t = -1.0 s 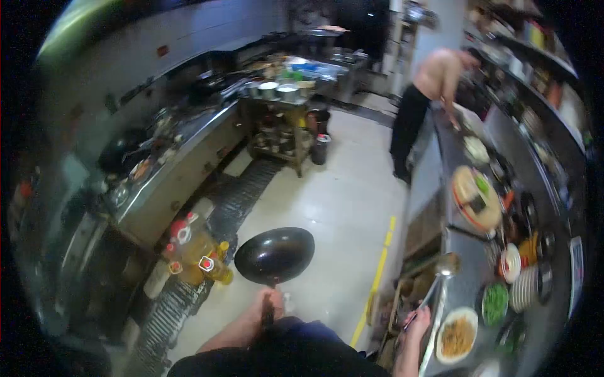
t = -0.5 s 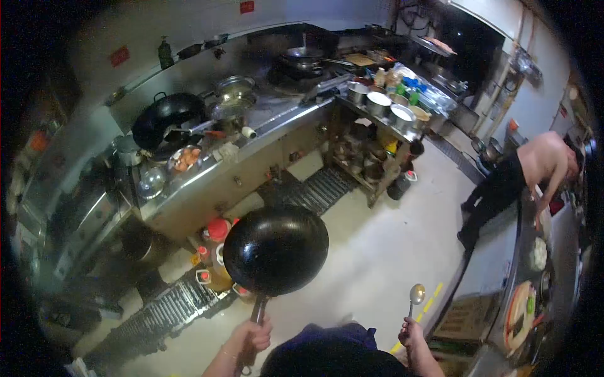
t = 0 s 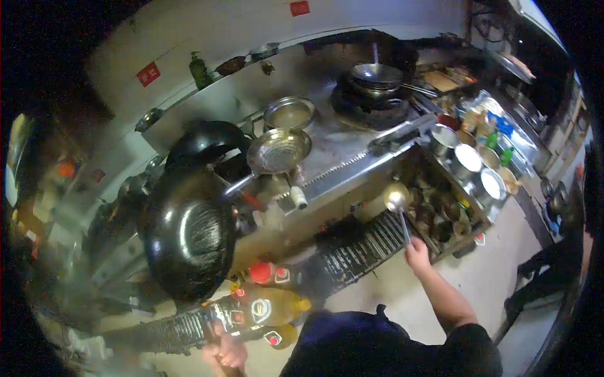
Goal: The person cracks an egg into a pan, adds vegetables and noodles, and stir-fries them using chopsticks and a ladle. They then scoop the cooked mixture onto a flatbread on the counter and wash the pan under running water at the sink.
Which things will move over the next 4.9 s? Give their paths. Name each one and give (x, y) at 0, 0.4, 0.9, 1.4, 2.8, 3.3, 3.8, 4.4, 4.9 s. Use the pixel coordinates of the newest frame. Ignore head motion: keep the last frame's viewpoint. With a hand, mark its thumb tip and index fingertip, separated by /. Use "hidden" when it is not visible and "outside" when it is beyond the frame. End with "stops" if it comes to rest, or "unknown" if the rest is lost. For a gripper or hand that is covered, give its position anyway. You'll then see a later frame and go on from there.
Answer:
black frying pan: (189, 236) (148, 202) (169, 182) (181, 151) (287, 103) (282, 101) (279, 103) (275, 110) (283, 101)
steel ladle: (395, 197) (313, 119) (294, 126) (295, 104) (274, 154) stops
beige dishcloth: (271, 191) (271, 191) (271, 191) (271, 191) (271, 191) (271, 191) (271, 191) (274, 220) (255, 104)
metal faucet handle: (268, 67) (268, 67) (268, 67) (268, 67) (272, 66) (278, 84) (272, 69) stops
left hand: (213, 348)/(218, 329) (183, 281)/(184, 264) (214, 199)/(211, 202) (223, 188)/(219, 189) (308, 124)/(311, 127) (306, 118)/(308, 121) (303, 114)/(307, 116) stops
right hand: (408, 245)/(405, 243) (332, 132)/(333, 128) (305, 116)/(306, 116) (314, 93)/(312, 91) (277, 63)/(277, 64) (277, 89)/(278, 89) (285, 91)/(285, 90) (278, 223)/(275, 230) (269, 93)/(260, 90)

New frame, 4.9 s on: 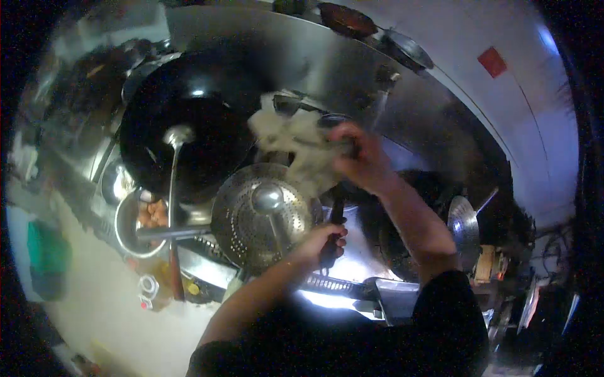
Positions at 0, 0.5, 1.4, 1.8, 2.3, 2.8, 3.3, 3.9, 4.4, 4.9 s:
black frying pan: (347, 170) (349, 149) (353, 152) (353, 152) (355, 152) (355, 152) (353, 152) (354, 151) (359, 156) (355, 117)
beige dishcloth: (297, 146) (348, 148) (331, 158) (354, 155) (345, 130) (353, 180) (332, 155) (344, 141) (368, 153) (368, 153)
left hand: (343, 229)/(344, 229) (340, 225)/(343, 229) (339, 228)/(343, 222) (338, 230)/(341, 231) (340, 230)/(343, 224) (338, 226)/(341, 228) (334, 226)/(339, 231) (337, 230)/(338, 224) (328, 233)/(333, 233) (327, 221)/(325, 206)
right hand: (335, 164)/(328, 139) (339, 178)/(329, 169) (317, 172)/(310, 160) (352, 167)/(351, 160) (329, 151)/(324, 140) (337, 194)/(334, 196) (314, 170)/(310, 163) (334, 161)/(332, 146) (372, 136)/(374, 135) (379, 84)/(390, 73)

